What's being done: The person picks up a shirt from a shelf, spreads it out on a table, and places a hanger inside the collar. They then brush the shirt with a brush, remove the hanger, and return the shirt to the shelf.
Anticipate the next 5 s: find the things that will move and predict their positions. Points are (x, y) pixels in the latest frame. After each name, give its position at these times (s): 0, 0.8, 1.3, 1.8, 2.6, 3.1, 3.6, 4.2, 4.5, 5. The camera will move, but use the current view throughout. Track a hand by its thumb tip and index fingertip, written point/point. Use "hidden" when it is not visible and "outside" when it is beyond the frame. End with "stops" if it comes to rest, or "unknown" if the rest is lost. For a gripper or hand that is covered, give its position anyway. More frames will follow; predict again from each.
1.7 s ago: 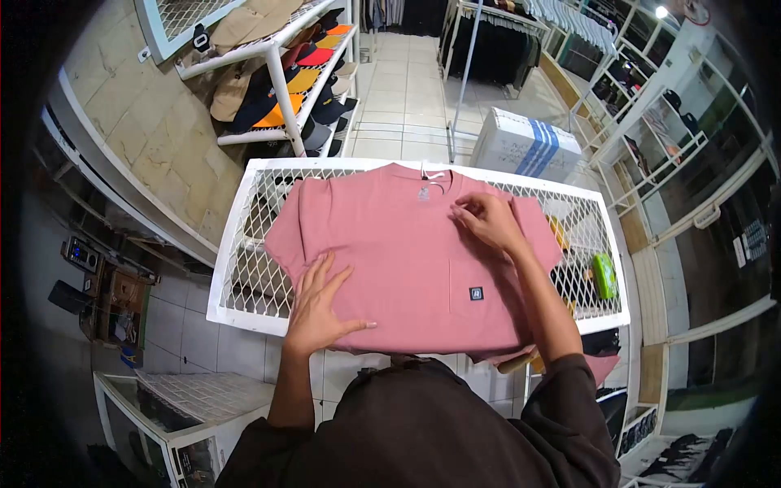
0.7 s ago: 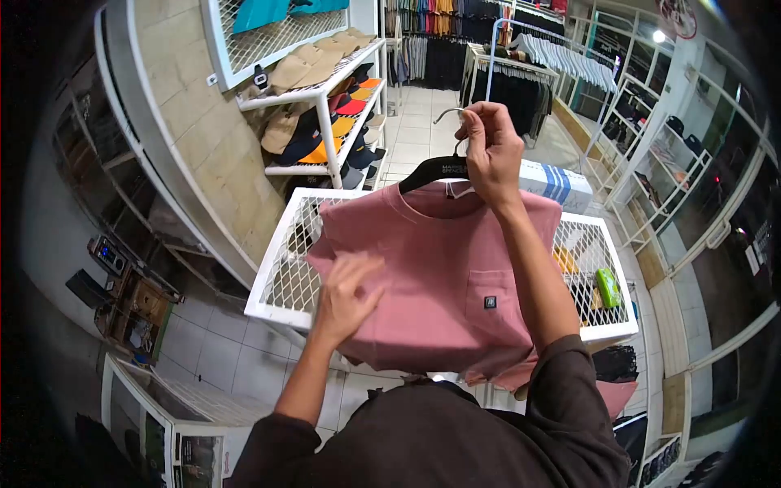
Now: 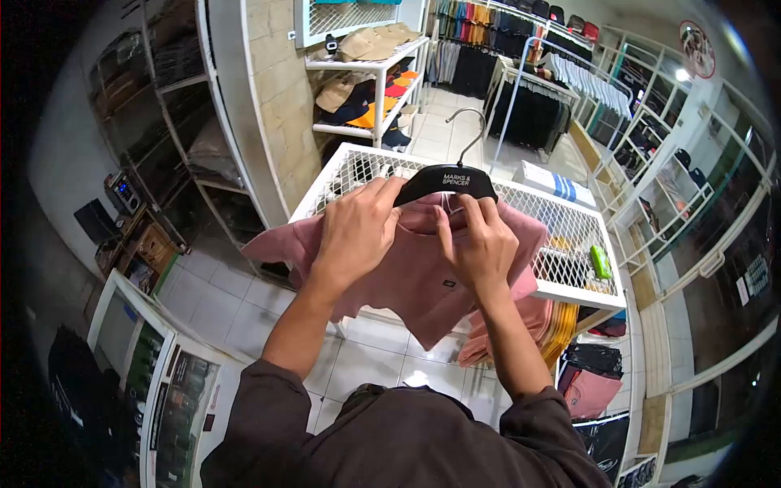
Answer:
pink T-shirt with chest pocket: (412, 274) (508, 373) (546, 385) (546, 375) (535, 375) (546, 377) (561, 359) (516, 376) (509, 375) (474, 395)
black clothes hanger: (449, 181) (555, 301) (591, 327) (593, 328) (584, 328) (589, 331) (573, 327) (550, 326) (525, 327) (487, 353)
green lint brush: (599, 261) (599, 261) (599, 261) (599, 261) (599, 261) (599, 261) (596, 258) (556, 345) (592, 376) (550, 408)
left hand: (393, 211)/(397, 184) (504, 324)/(501, 306) (545, 342)/(546, 323) (543, 332)/(548, 317) (536, 326)/(541, 315) (579, 335)/(565, 318) (566, 326)/(549, 320) (544, 326)/(530, 321) (518, 323)/(502, 318) (481, 351)/(465, 345)
right hand: (441, 210)/(457, 206) (551, 333)/(552, 327) (579, 363)/(582, 372) (586, 355)/(593, 345) (555, 363)/(555, 345) (584, 345)/(591, 333) (592, 260)/(605, 249) (546, 361)/(576, 340) (585, 377)/(612, 377) (534, 410)/(569, 407)

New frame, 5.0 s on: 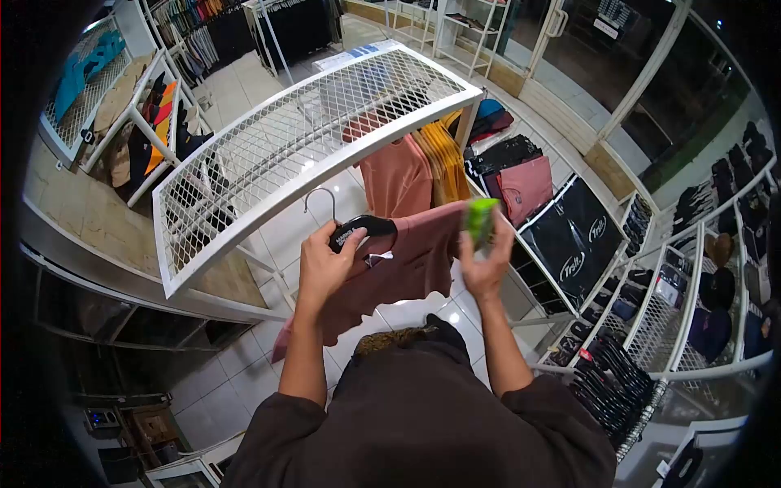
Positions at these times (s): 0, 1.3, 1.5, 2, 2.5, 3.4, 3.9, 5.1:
pink T-shirt with chest pocket: (397, 271) (374, 281) (383, 272) (401, 261) (364, 253) (358, 259) (402, 289) (408, 276)
black clothes hanger: (361, 228) (356, 246) (360, 246) (380, 259) (375, 270) (371, 273) (387, 282) (398, 219)
green lint brush: (480, 222) (431, 238) (464, 226) (492, 215) (441, 229) (464, 219) (499, 228) (448, 224)
left hand: (362, 231)/(346, 239) (352, 249)/(337, 259) (358, 253)/(345, 258) (353, 281)/(373, 248) (356, 285)/(376, 262) (351, 292)/(371, 271) (361, 294)/(379, 274) (386, 221)/(392, 224)
right hand: (466, 236)/(495, 207) (429, 257)/(446, 221) (459, 235)/(480, 210) (485, 223)/(507, 197) (446, 251)/(455, 215) (462, 234)/(471, 207) (496, 237)/(513, 210) (438, 241)/(463, 206)

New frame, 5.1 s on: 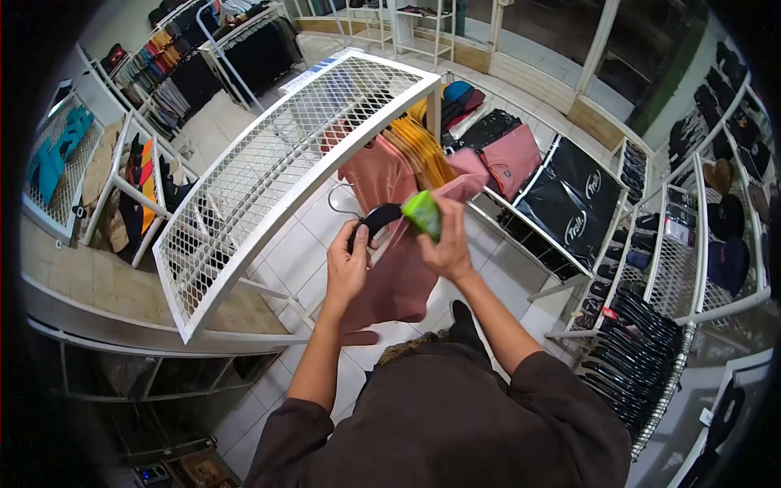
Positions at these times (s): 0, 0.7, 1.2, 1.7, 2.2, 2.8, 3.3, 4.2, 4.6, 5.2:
pink T-shirt with chest pocket: (398, 274) (370, 270) (377, 282) (387, 292) (357, 273) (377, 278) (360, 293) (362, 228) (379, 264) (385, 215)
black clothes hanger: (376, 221) (344, 236) (342, 256) (375, 269) (375, 282) (352, 277) (317, 261) (348, 236) (366, 222) (361, 186)
green lint brush: (422, 215) (445, 199) (464, 194) (442, 203) (413, 223) (457, 195) (426, 216) (389, 84) (372, 78) (377, 80)
left hand: (364, 226)/(372, 227) (339, 245)/(337, 251) (340, 264)/(338, 253) (351, 291)/(363, 267) (352, 305)/(365, 284) (337, 300)/(341, 279) (313, 267)/(319, 291) (359, 263)/(348, 239) (385, 242)/(365, 222) (375, 190)/(354, 183)
right hand: (422, 233)/(437, 193) (435, 208)/(459, 181) (452, 201)/(477, 177) (443, 214)/(451, 180) (420, 239)/(414, 207) (457, 208)/(462, 177) (430, 233)/(439, 198) (387, 95)/(398, 73) (370, 87)/(379, 71) (406, 232)/(403, 226)

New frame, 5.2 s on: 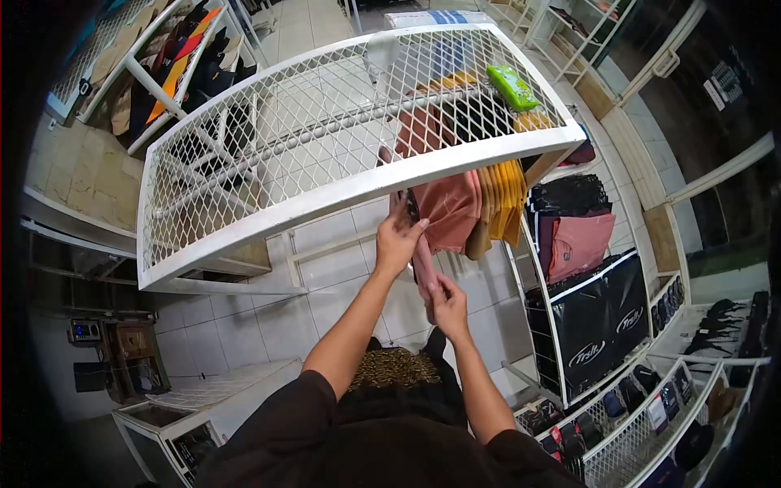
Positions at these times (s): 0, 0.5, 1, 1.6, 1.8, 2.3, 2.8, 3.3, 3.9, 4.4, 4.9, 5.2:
pink T-shirt with chest pocket: (420, 250) (411, 229) (415, 210) (445, 195) (432, 213) stops
black clothes hanger: (411, 205) (394, 142) hidden hidden hidden hidden hidden hidden hidden hidden hidden hidden
pink T-shirt with white logo: (578, 245) (578, 245) (578, 245) (578, 245) (578, 245) (578, 245) (588, 239) (594, 238) (591, 238) (592, 238) (593, 236) (596, 214)
left hand: (425, 223)/(406, 195) (415, 203)/(407, 191) (448, 187)/(444, 180) (466, 198)/(456, 182) (472, 269)/(461, 247) (525, 305)/(522, 293) (567, 229)/(566, 210) (579, 245)/(575, 237) (575, 240)/(570, 232) (585, 235)/(576, 223) (605, 233)/(599, 231) (619, 201)/(613, 202)
right hand: (431, 286)/(431, 275) (417, 207)/(416, 199) (470, 205)/(478, 190) (485, 208)/(494, 197) (494, 260)/(501, 250) (546, 310)/(549, 304) (576, 261)/(579, 256) (576, 263)/(579, 261) (577, 251)/(580, 248) (576, 255)/(576, 245) (590, 257)/(585, 257) (605, 234)/(589, 225)

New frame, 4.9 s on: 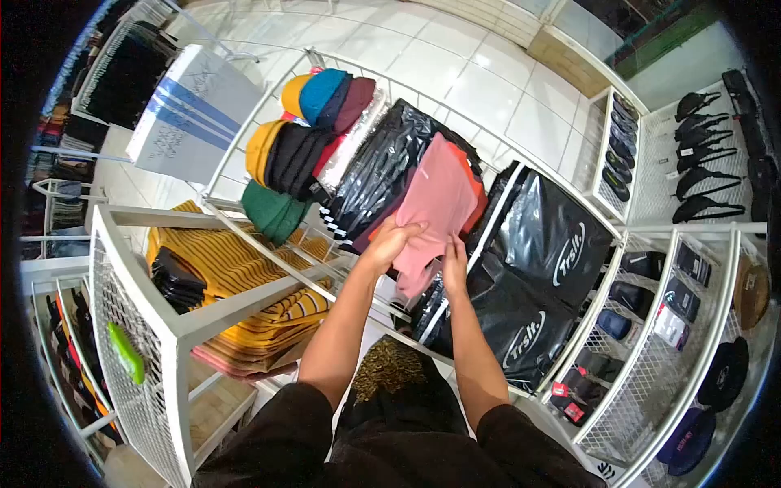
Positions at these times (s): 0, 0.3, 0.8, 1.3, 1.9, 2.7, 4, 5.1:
pink T-shirt with white logo: (433, 210) (373, 243) (280, 449) outside (161, 468) (162, 463) (168, 455) (125, 415)
left hand: (424, 229)/(423, 219) (345, 263)/(359, 239) outside/(231, 478) outside (166, 482)/(157, 483) (171, 485)/(167, 477) (172, 477)/(171, 473) (110, 432)/(108, 423)
right hand: (448, 239)/(447, 234) (417, 245)/(391, 240) (343, 478)/(325, 431) unknown

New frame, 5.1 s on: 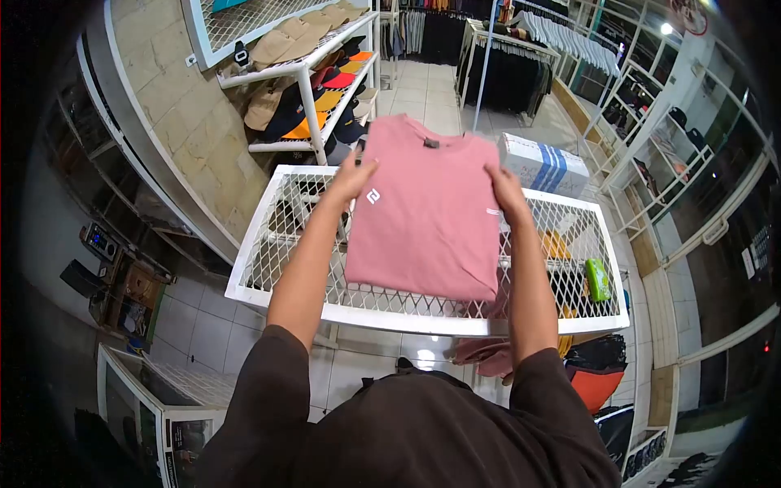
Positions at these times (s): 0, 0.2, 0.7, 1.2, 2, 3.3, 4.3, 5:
pink T-shirt with white logo: (427, 210) (420, 230) (417, 236) (418, 201) (414, 242) (418, 314) (429, 293) (408, 256)
left hand: (377, 163)/(364, 153) (379, 233)/(362, 211) (380, 297)/(358, 230) (374, 184)/(344, 158) (355, 234)/(339, 211) (374, 332)/(349, 298) (468, 207)/(461, 204) (384, 195)/(384, 200)
right hand: (487, 162)/(489, 168) (468, 238)/(488, 225) (463, 315)/(479, 242) (477, 180)/(491, 177) (473, 229)/(492, 213) (468, 345)/(491, 324) (461, 344)/(476, 341) (444, 222)/(454, 225)

